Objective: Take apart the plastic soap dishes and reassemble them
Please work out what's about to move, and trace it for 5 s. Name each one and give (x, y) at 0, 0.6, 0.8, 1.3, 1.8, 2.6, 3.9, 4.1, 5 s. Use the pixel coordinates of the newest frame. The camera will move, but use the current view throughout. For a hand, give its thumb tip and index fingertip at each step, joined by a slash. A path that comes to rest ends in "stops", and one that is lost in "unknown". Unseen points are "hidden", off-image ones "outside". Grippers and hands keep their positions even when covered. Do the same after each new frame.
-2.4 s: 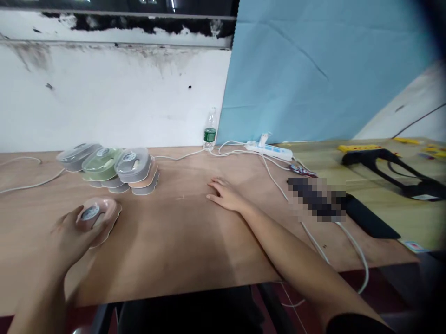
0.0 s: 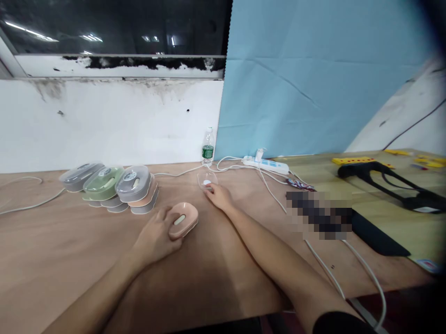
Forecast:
clear soap dish lid: (207, 180) (202, 177) (202, 177) (202, 177) (202, 177) (192, 186) stops
pink soap dish body: (180, 221) (181, 196) (174, 199) (176, 199) (182, 200) (180, 198) (230, 179) (228, 179) (225, 177)
cream soap dish tray: hidden (187, 194) (180, 197) (232, 171) (220, 180) (209, 183) stops
clear soap dish lid: (133, 179) (133, 179) (133, 179) (133, 179) (133, 179) (133, 179) (136, 179) (137, 179) (187, 208)
grey soap dish body: (135, 188) (135, 188) (135, 188) (135, 188) (135, 188) (135, 188) (139, 188) (140, 188) (188, 219)
left hand: (178, 237)/(182, 215) (183, 208)/(183, 195) (180, 206)/(184, 196) (178, 208)/(178, 196) (187, 211)/(184, 193) (179, 207)/(180, 195) (150, 196)/(128, 182) (150, 196)/(130, 184) (183, 227)/(178, 203)
right hand: (206, 192)/(206, 188) (185, 223)/(185, 219) (192, 220)/(187, 220) (240, 181)/(237, 180) (216, 190)/(221, 177) (197, 213)/(195, 189) (233, 188)/(230, 188) (233, 188)/(228, 185) (205, 221)/(197, 200)

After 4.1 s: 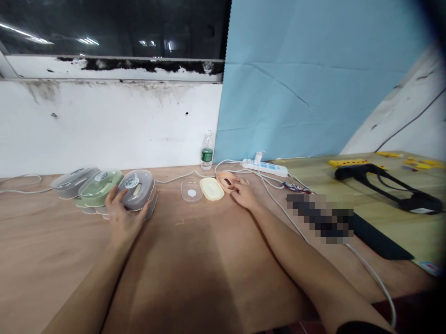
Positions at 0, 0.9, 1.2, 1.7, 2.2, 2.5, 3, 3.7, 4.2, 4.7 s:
clear soap dish lid: (135, 184) (187, 213) (186, 210) (186, 203) (198, 180) (193, 187) stops
grey soap dish body: (138, 193) (188, 224) (187, 220) (187, 218) (189, 219) (190, 219) (190, 219) (181, 212) stops
left hand: (149, 201)/(128, 189) (184, 234)/(179, 209) (180, 228)/(173, 200) (179, 223)/(170, 197) (181, 223)/(173, 198) (182, 224)/(176, 200) (182, 225)/(178, 204) (175, 216)/(171, 204) (172, 213)/(171, 206) (171, 211)/(170, 205)
right hand: (233, 191)/(229, 189) (207, 227)/(197, 204) (206, 207)/(199, 201) (204, 201)/(202, 205) (207, 196)/(214, 181) (201, 196)/(209, 182) (200, 199)/(197, 192) (198, 208)/(193, 203) (196, 224)/(191, 203) (195, 220)/(191, 201)

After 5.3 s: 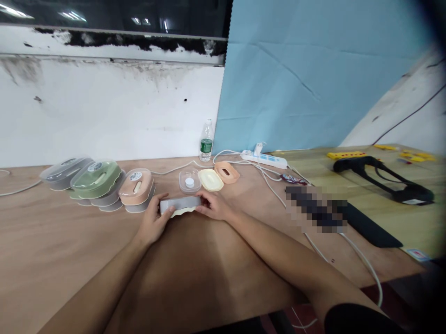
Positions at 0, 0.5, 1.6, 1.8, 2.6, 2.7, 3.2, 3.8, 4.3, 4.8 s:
grey soap dish body: (180, 204) (183, 199) (235, 166) (229, 170) stops
left hand: (172, 207)/(168, 195) (174, 209)/(166, 191) (176, 212)/(172, 197) (176, 212)/(173, 197) (176, 212)/(176, 206) (176, 211)/(177, 208) stops
right hand: (195, 208)/(194, 198) (199, 205)/(200, 196) (250, 165)/(245, 172) (244, 166)/(241, 177) (234, 169)/(237, 173) (227, 172)/(231, 173) (228, 172)/(231, 174) (229, 173)/(232, 175) (230, 174)/(234, 175) (204, 200)/(201, 189)

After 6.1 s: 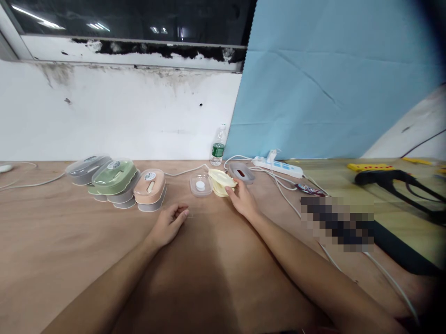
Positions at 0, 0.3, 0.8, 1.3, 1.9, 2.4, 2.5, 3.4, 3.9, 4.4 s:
clear soap dish lid: (150, 181) (150, 181) (150, 181) (160, 182) (175, 192) (196, 211) (196, 208) (201, 183) stops
pink soap dish body: (150, 190) (150, 190) (150, 190) (161, 190) (174, 200) (195, 219) (196, 217) (196, 221) (196, 221) (189, 211)
left hand: (187, 211)/(188, 208) (186, 211)/(188, 207) (178, 210)/(178, 199) (173, 203)/(171, 190) (175, 211)/(171, 188) (190, 230)/(189, 198) (191, 233)/(182, 193) (194, 239)/(192, 205) (195, 239)/(194, 210) (186, 220)/(181, 199)
right hand: (227, 188)/(231, 180) (224, 191)/(228, 185) (230, 194)/(226, 191) (229, 193)/(224, 190) (225, 192)/(221, 190) (211, 217)/(205, 197) (212, 212)/(207, 196) (211, 190)/(209, 180) (206, 191)/(205, 186) (199, 218)/(196, 196)

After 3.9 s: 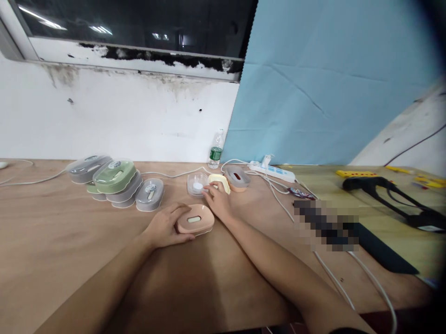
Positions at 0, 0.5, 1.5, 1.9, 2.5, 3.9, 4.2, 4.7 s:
pink soap dish body: (194, 220) (187, 210) (187, 203) (181, 197) (241, 169) (240, 173) stops
cream soap dish tray: hidden hidden (201, 228) (201, 228) (201, 223) (190, 208) (187, 202) (217, 175)
left hand: (192, 237)/(192, 209) (184, 219)/(180, 198) (175, 205)/(174, 193) (162, 195)/(164, 193) (184, 214)/(183, 212) (185, 212)/(180, 217) (175, 200)/(177, 210) (166, 198)/(160, 188)
right hand: (204, 192)/(202, 188) (196, 218)/(194, 196) (205, 202)/(204, 190) (197, 215)/(197, 210) (242, 178)/(240, 175) (209, 203)/(208, 195) (191, 230)/(189, 219) (219, 189)/(216, 187)

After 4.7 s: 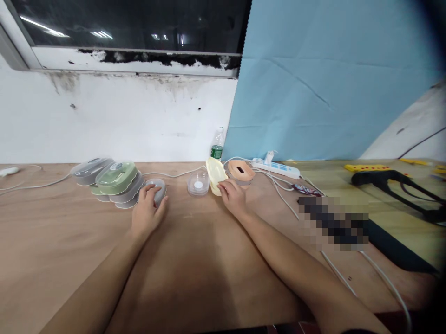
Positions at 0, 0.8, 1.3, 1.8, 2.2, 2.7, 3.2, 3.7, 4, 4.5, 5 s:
clear soap dish lid: (155, 187) (162, 191) (161, 191) (162, 192) (165, 183) (183, 187) (200, 178) stops
grey soap dish body: (157, 194) (163, 197) (162, 197) (162, 198) (163, 200) (159, 201) (163, 197) (162, 197) (161, 198) (180, 199) (168, 195)
cream soap dish tray: hidden hidden hidden hidden hidden hidden hidden hidden hidden (187, 201) (191, 185)
left hand: (166, 198)/(161, 189) (169, 202)/(160, 190) (168, 203)/(157, 189) (167, 201)/(156, 189) (168, 198)/(158, 183) (185, 206)/(189, 196) (169, 199)/(167, 193) (171, 207)/(160, 193) (170, 208)/(158, 192) (179, 205)/(176, 192) (175, 207)/(168, 191)
right hand: (220, 187)/(217, 186) (219, 186)/(218, 188) (211, 193)/(209, 194) (211, 193)/(209, 195) (200, 207)/(197, 200) (193, 211)/(187, 209) (204, 188)/(198, 184) (202, 191)/(196, 186) (201, 192)/(196, 187) (182, 226)/(181, 212) (204, 201)/(201, 201)

